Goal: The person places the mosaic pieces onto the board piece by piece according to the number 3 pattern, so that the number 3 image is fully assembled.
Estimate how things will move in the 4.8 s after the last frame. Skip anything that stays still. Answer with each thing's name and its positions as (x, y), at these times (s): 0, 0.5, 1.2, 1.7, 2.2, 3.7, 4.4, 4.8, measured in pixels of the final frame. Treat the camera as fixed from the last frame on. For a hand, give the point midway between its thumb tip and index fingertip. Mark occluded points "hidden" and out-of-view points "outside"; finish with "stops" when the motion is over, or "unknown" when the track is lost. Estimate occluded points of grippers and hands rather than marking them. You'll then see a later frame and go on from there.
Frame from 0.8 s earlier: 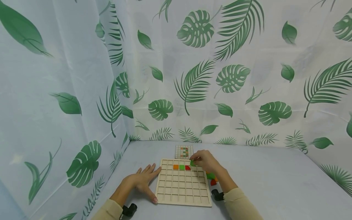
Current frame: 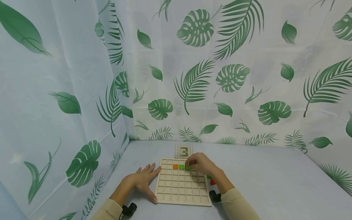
right hand: (193, 166) (193, 168) (193, 170) (193, 172) (193, 172) (203, 161) (208, 164) (210, 167)

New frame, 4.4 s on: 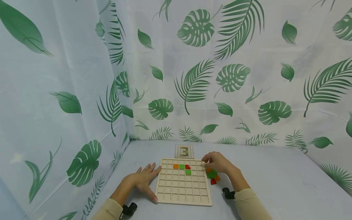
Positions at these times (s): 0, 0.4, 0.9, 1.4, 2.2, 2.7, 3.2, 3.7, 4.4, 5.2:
orange square mosaic tile: (208, 170) (208, 170) (208, 170) (208, 170) (207, 168) (203, 163) (196, 161) (192, 164) (190, 172) (189, 175)
right hand: (208, 164) (210, 167) (212, 169) (212, 170) (212, 166) (207, 160) (201, 159) (197, 162) (194, 170) (193, 173)

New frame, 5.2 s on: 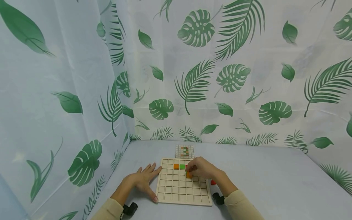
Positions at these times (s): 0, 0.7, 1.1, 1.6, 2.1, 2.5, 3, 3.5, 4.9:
right hand: (194, 173) (194, 176) (193, 177) (193, 177) (193, 178) (193, 176) (198, 169) (203, 167) (216, 175)

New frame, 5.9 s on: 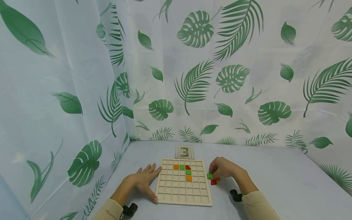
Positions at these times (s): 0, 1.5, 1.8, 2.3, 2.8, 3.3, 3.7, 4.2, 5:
green square mosaic tile: (212, 174) (202, 166) (197, 166) (190, 166) (182, 168) (182, 170) (183, 174) (182, 176) (181, 178)
right hand: (217, 177) (206, 164) (202, 164) (194, 164) (188, 167) (187, 169) (187, 172) (186, 173) (186, 176)

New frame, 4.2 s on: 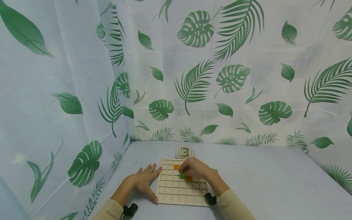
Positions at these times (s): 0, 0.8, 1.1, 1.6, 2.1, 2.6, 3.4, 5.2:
right hand: (187, 174) (187, 176) (187, 177) (187, 178) (187, 178) (187, 174) (194, 169) (218, 171)

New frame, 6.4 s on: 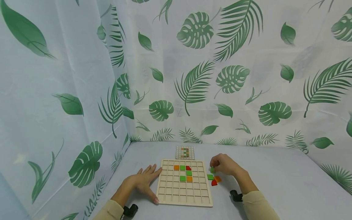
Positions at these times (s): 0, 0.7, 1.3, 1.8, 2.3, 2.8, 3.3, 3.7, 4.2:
green square mosaic tile: (212, 170) (203, 167) (194, 170) (191, 175) (189, 179) (189, 182) (190, 184) stops
right hand: (218, 169) (207, 165) (199, 168) (195, 173) (195, 177) (194, 180) (194, 181) (194, 183) (194, 184)

